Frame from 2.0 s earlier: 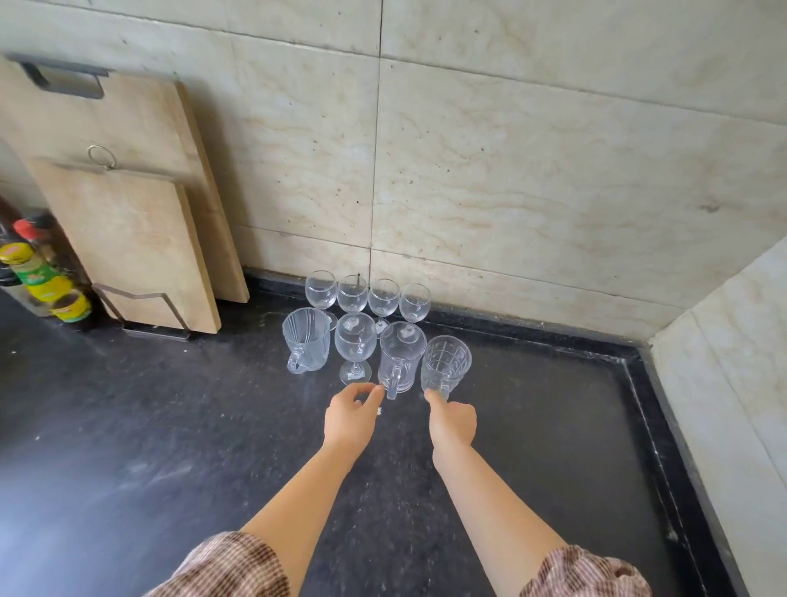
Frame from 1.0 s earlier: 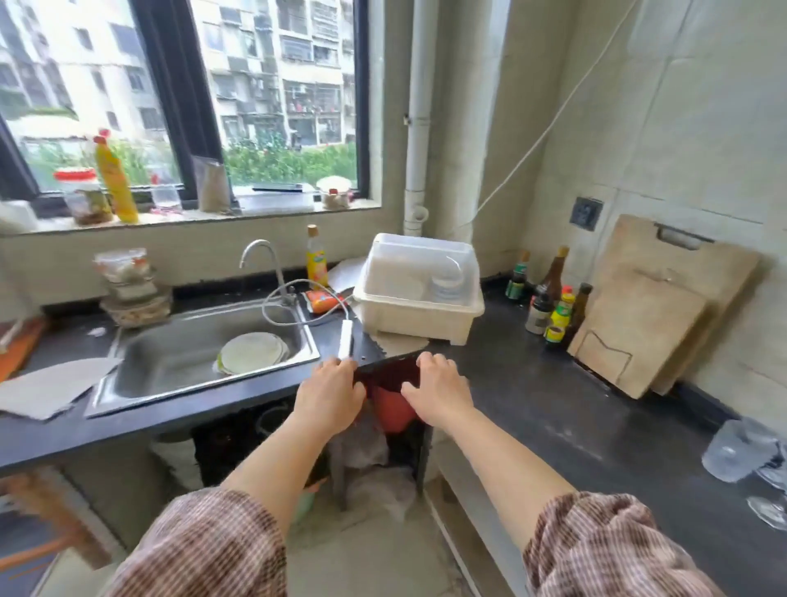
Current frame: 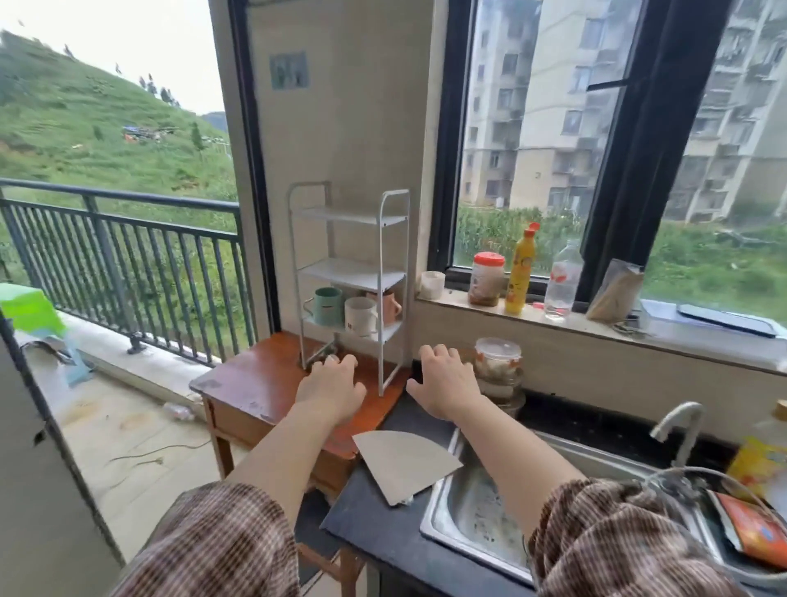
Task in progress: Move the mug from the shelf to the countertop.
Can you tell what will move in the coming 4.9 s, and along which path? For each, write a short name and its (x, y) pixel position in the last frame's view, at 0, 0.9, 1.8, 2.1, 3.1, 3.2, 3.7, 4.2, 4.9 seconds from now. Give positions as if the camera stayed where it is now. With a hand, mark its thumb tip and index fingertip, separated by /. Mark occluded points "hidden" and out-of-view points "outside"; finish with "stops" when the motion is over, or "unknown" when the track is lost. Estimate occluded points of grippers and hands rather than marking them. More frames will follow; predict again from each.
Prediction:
mint green mug: (327, 306) (327, 306) (326, 307) (328, 308) (416, 422) (454, 463) outside hidden hidden
white mug with printed pattern: (360, 315) (360, 315) (359, 317) (356, 317) (463, 450) (511, 504) outside hidden hidden
left hand: (358, 380)/(353, 361) (299, 315)/(298, 308) (314, 300)/(313, 313) (317, 302)/(321, 310) (402, 402)/(404, 415) (442, 441)/(444, 457) outside unknown
right hand: (411, 377)/(423, 359) (335, 326)/(349, 311) (365, 319)/(367, 319) (355, 319)/(354, 326) (475, 457)/(468, 459) (530, 518)/(519, 519) outside unknown

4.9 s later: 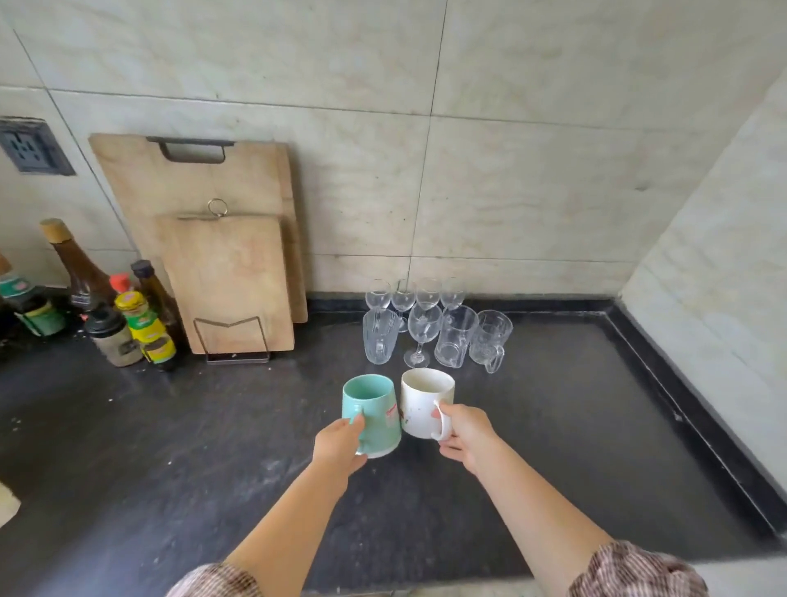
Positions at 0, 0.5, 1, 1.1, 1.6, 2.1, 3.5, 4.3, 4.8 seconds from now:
mint green mug: (371, 414) (387, 386) (387, 390) (387, 390) (390, 388) (389, 388) hidden hidden hidden
white mug with printed pattern: (427, 401) (437, 377) (439, 380) (439, 380) (442, 382) (441, 384) hidden hidden hidden
left hand: (362, 416)/(358, 420) (375, 398)/(383, 409) (374, 412)/(383, 418) (375, 411)/(383, 418) (382, 410)/(386, 415) (385, 412)/(387, 413) unknown
right hand: (438, 404)/(429, 418) (445, 392)/(439, 400) (444, 405)/(436, 417) (443, 405)/(436, 416) (442, 407)/(439, 418) (448, 407)/(449, 426) unknown

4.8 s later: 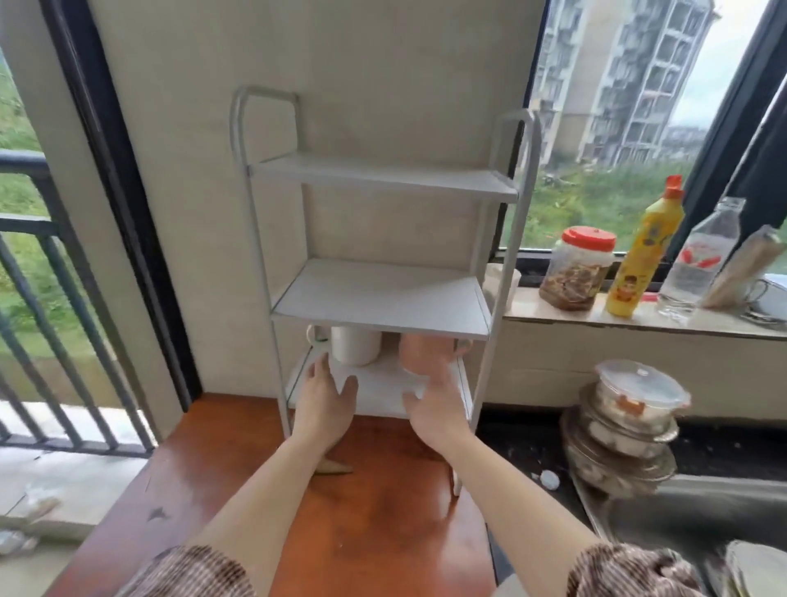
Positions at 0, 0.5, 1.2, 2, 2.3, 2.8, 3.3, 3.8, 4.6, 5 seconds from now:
plain white mug: (354, 345) (356, 347) (353, 354) (349, 401) (424, 483) outside hidden hidden hidden hidden
salmon pink mug: (427, 353) (424, 355) (410, 363) (419, 410) (522, 503) outside hidden hidden hidden hidden
left hand: (352, 373)/(323, 350) (324, 358)/(322, 332) (341, 344)/(342, 371) (337, 385)/(330, 413) (409, 475)/(405, 481) outside unknown
right hand: (405, 391)/(433, 354) (441, 367)/(480, 336) (429, 351)/(427, 376) (431, 394)/(433, 415) (553, 492)/(541, 510) unknown

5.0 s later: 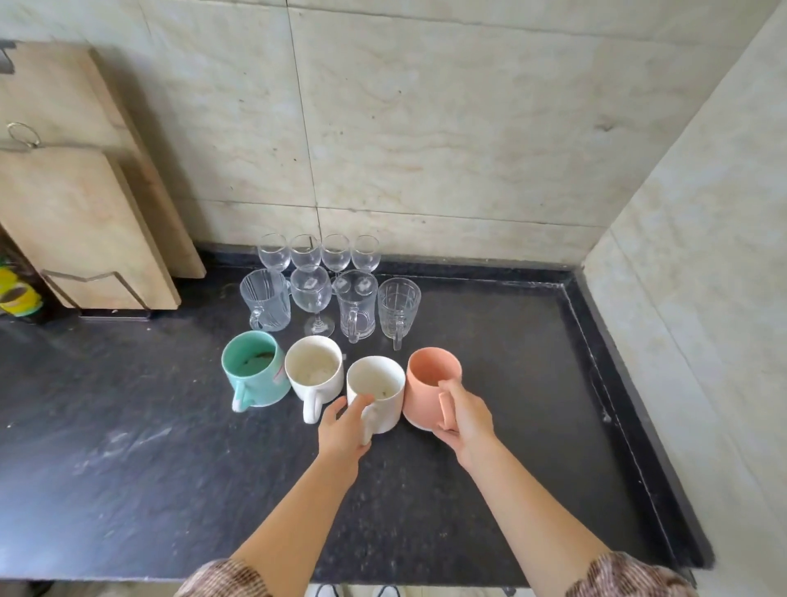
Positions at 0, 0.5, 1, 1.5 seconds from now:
plain white mug: (375, 393) (374, 368) stops
salmon pink mug: (432, 388) (427, 372) stops
left hand: (371, 394)/(361, 395) (377, 381)/(360, 379) (379, 382)/(357, 380) (374, 390)/(367, 397)
right hand: (440, 385)/(444, 393) (425, 374)/(435, 376) (427, 380)/(435, 377) (431, 379)/(466, 367)

